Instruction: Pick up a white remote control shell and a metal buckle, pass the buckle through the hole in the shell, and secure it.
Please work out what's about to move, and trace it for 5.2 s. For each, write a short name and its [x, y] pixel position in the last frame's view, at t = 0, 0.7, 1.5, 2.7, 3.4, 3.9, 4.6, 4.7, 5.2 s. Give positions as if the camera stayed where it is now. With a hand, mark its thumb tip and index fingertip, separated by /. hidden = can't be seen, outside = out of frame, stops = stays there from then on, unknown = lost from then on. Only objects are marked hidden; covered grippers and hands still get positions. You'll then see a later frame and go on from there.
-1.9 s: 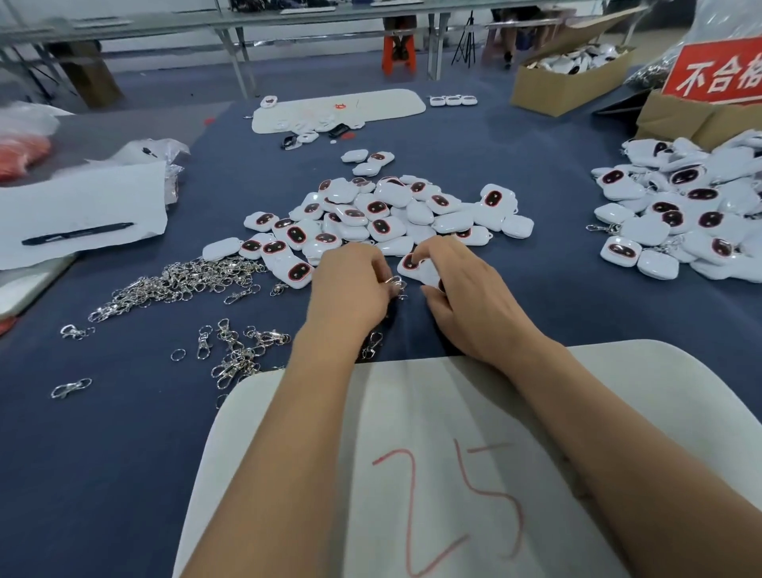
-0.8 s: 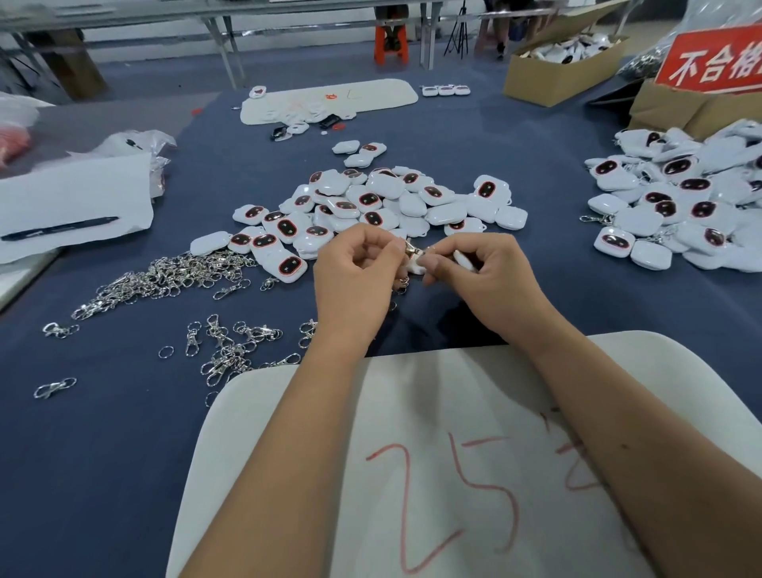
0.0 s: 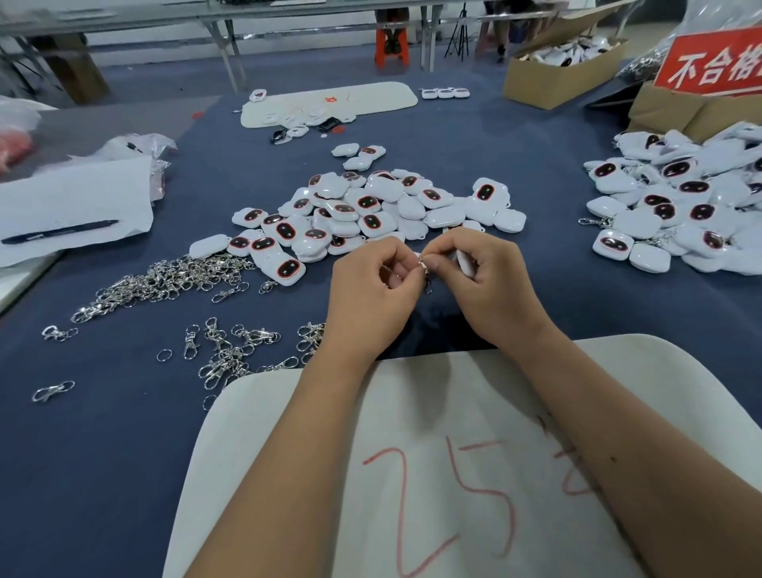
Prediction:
metal buckle with key ring: [424, 268] [427, 269] [426, 272] [424, 266] [422, 271] [428, 267] [444, 287] [448, 290] [449, 294]
left hand: [417, 273]/[421, 278] [419, 263]/[424, 267] [411, 263]/[421, 269] [406, 260]/[414, 269] [405, 262]/[416, 272] [415, 263]/[418, 273] [425, 281]/[432, 290] [428, 285]/[435, 293] [428, 289]/[439, 295]
right hand: [431, 260]/[425, 265] [433, 259]/[427, 259] [437, 258]/[430, 260] [439, 241]/[430, 249] [423, 268]/[426, 265] [434, 252]/[426, 248] [456, 232]/[454, 261] [464, 229]/[460, 257] [457, 231]/[460, 262]

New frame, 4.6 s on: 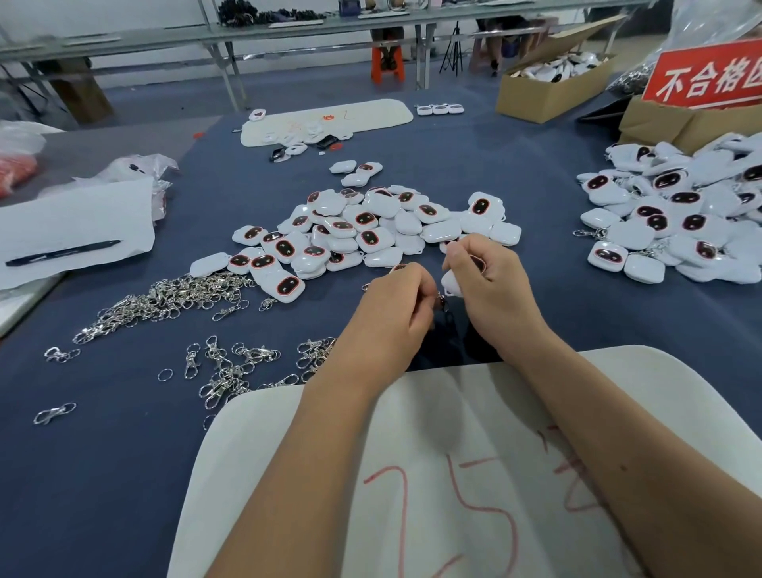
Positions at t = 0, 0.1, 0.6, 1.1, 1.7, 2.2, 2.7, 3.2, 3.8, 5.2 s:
white remote control shell: [458, 278] [462, 276] [462, 277] [460, 278] [464, 277] [467, 278] [467, 276] [474, 272] [449, 256] [453, 249]
metal buckle with key ring: [442, 301] [445, 305] [446, 308] [447, 309] [448, 299] [453, 288] [444, 298] [434, 290] [423, 279] [424, 274]
left hand: [422, 296]/[429, 304] [425, 300]/[432, 308] [426, 303]/[436, 309] [427, 303]/[436, 309] [424, 298]/[437, 304] [433, 292]/[447, 290] [428, 288]/[439, 291] [433, 289]/[447, 295] [413, 263]/[419, 263] [417, 268]/[416, 258]
right hand: [452, 247]/[450, 276] [460, 245]/[456, 272] [453, 247]/[457, 276] [450, 252]/[456, 279] [460, 249]/[468, 275] [468, 245]/[469, 273] [461, 239]/[460, 272] [452, 231]/[468, 271] [433, 268]/[432, 246] [440, 261]/[438, 238]

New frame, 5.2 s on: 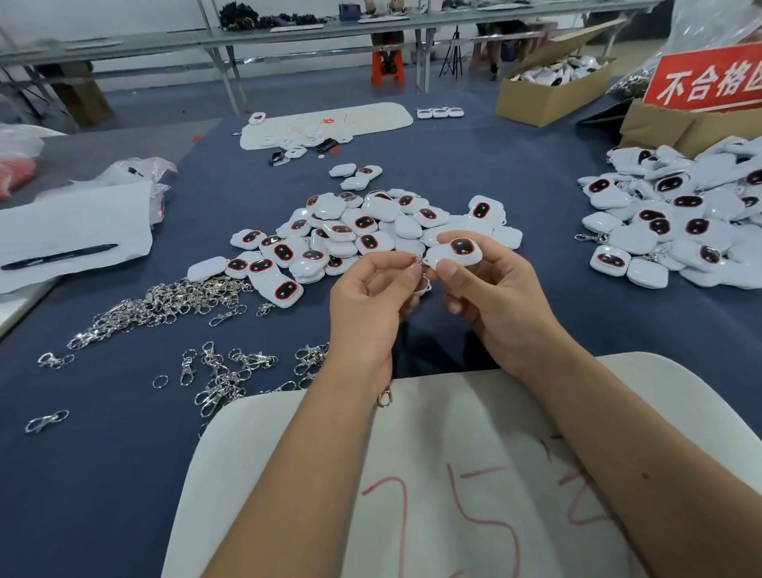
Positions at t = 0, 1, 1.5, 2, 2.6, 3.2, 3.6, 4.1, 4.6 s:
white remote control shell: [454, 254] [447, 261] [450, 257] [444, 262] [553, 241] [683, 302] stops
metal buckle with key ring: [424, 279] [404, 273] [422, 280] [420, 286] [509, 249] [717, 300] stops
white remote control shell: [404, 280] [404, 280] [404, 280] [404, 280] [404, 280] [411, 283] [412, 287] [446, 293] [469, 283]
metal buckle with key ring: hidden hidden hidden hidden hidden [376, 292] [378, 294] [392, 276] [420, 274]
left hand: [417, 273]/[416, 263] [380, 263]/[398, 260] [414, 272]/[411, 264] [406, 291]/[421, 292] [498, 237]/[507, 242] [383, 288]/[385, 280] [365, 297]/[369, 292] [380, 272]/[387, 266] [404, 277]/[413, 279]
right hand: [440, 266]/[438, 243] [432, 272]/[429, 252] [435, 271]/[432, 248] [426, 277]/[430, 259] [524, 235]/[554, 225] [434, 298]/[408, 267] [423, 302]/[403, 257] [434, 301]/[439, 285] [429, 278]/[427, 290]

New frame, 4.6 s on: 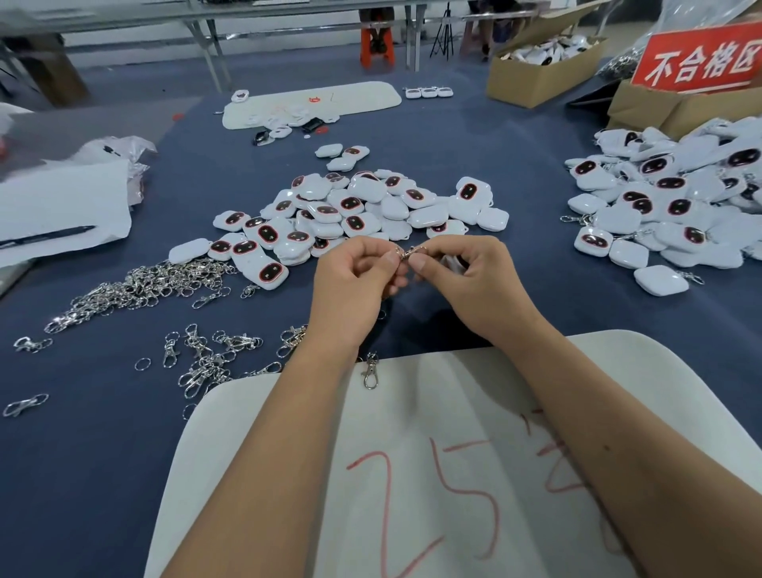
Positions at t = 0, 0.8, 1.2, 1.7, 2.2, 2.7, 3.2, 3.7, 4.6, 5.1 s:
metal buckle with key ring: [406, 254] [412, 251] [415, 264] [428, 276] [420, 273] [403, 260] [423, 266] [420, 272] [414, 264] [429, 288]
left hand: [390, 257]/[399, 260] [397, 260]/[393, 252] [405, 265]/[408, 258] [412, 272]/[426, 263] [404, 274]/[414, 271] [394, 266]/[396, 259] [406, 262]/[412, 261] [402, 260]/[415, 263] [393, 257]/[405, 263] [410, 275]/[420, 284]
right hand: [415, 258]/[412, 270] [425, 253]/[426, 259] [422, 258]/[416, 261] [422, 256]/[418, 279] [424, 256]/[417, 273] [417, 260]/[413, 259] [425, 250]/[423, 260] [424, 254]/[422, 262] [458, 231]/[444, 236] [445, 229]/[455, 242]

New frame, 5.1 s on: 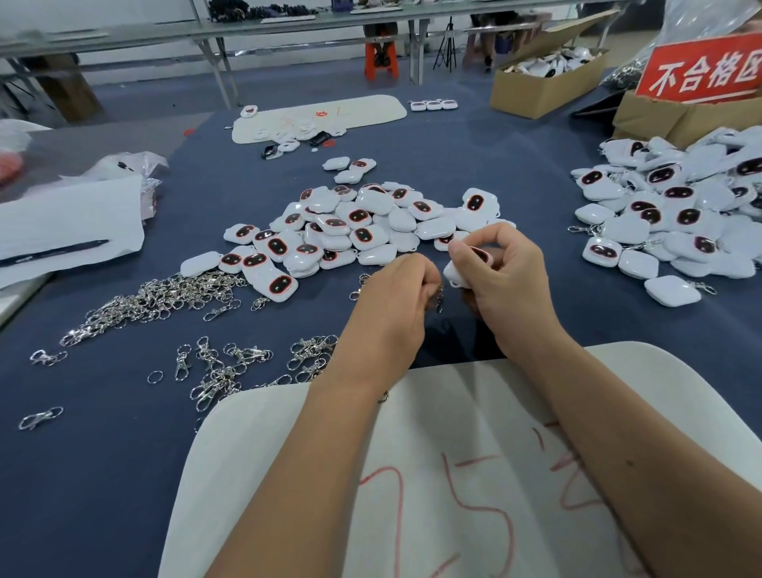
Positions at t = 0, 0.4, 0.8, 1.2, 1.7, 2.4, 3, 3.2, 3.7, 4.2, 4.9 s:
white remote control shell: [468, 267] [473, 266] [478, 268] [473, 266] [487, 268] [463, 261] [458, 262] [457, 267] [474, 273] stops
metal buckle with key ring: [438, 300] [450, 306] [449, 305] [447, 307] [459, 295] [449, 305] [448, 302] [440, 297] [434, 285] [418, 277] [425, 277]
left hand: [419, 287]/[429, 297] [428, 290]/[439, 300] [424, 294]/[441, 297] [422, 292]/[433, 291] [444, 285]/[454, 284] [429, 288]/[438, 297] [427, 301]/[435, 300] [424, 294]/[428, 296] [417, 272]/[428, 277] [400, 266]/[408, 266] [409, 267]/[420, 267]
right hand: [453, 242]/[463, 254] [454, 248]/[474, 261] [466, 246]/[487, 261] [458, 246]/[485, 258] [484, 245]/[502, 261] [441, 240]/[467, 249] [438, 247]/[459, 249] [439, 247]/[447, 255] [456, 273]/[431, 263] [434, 262]/[425, 268] [432, 260]/[421, 265]

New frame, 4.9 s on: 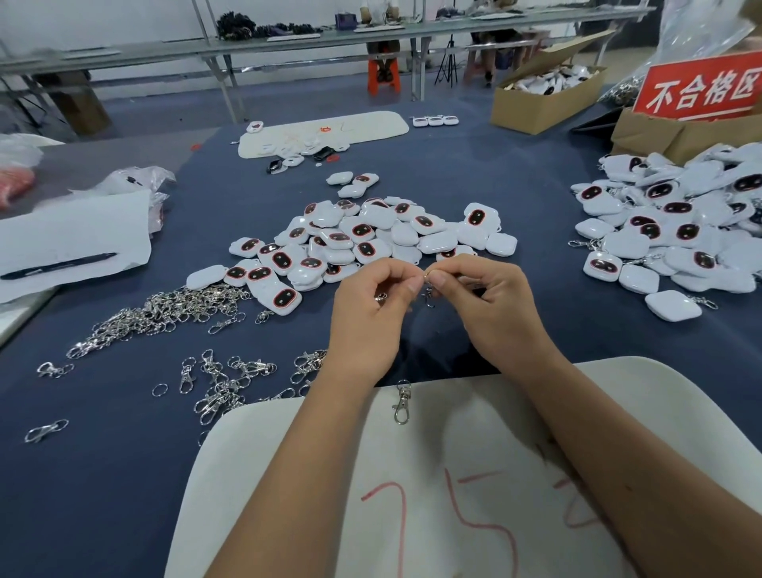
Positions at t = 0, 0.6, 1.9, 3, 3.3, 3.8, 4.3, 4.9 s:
metal buckle with key ring: [427, 292] [431, 291] [438, 317] [448, 301] [449, 305] [436, 316] [436, 309] [435, 301]
left hand: [411, 282]/[422, 282] [415, 272]/[425, 277] [418, 301]/[429, 309] [429, 297]/[438, 292] [429, 295]/[439, 297] [424, 301]/[429, 309] [434, 308]/[436, 300] [430, 296]/[430, 292]
right hand: [434, 275]/[423, 280] [436, 273]/[430, 284] [445, 265]/[460, 271] [462, 259]/[484, 274] [463, 262]/[484, 276] [445, 265]/[475, 273] [462, 257]/[487, 271] [452, 256]/[462, 265]

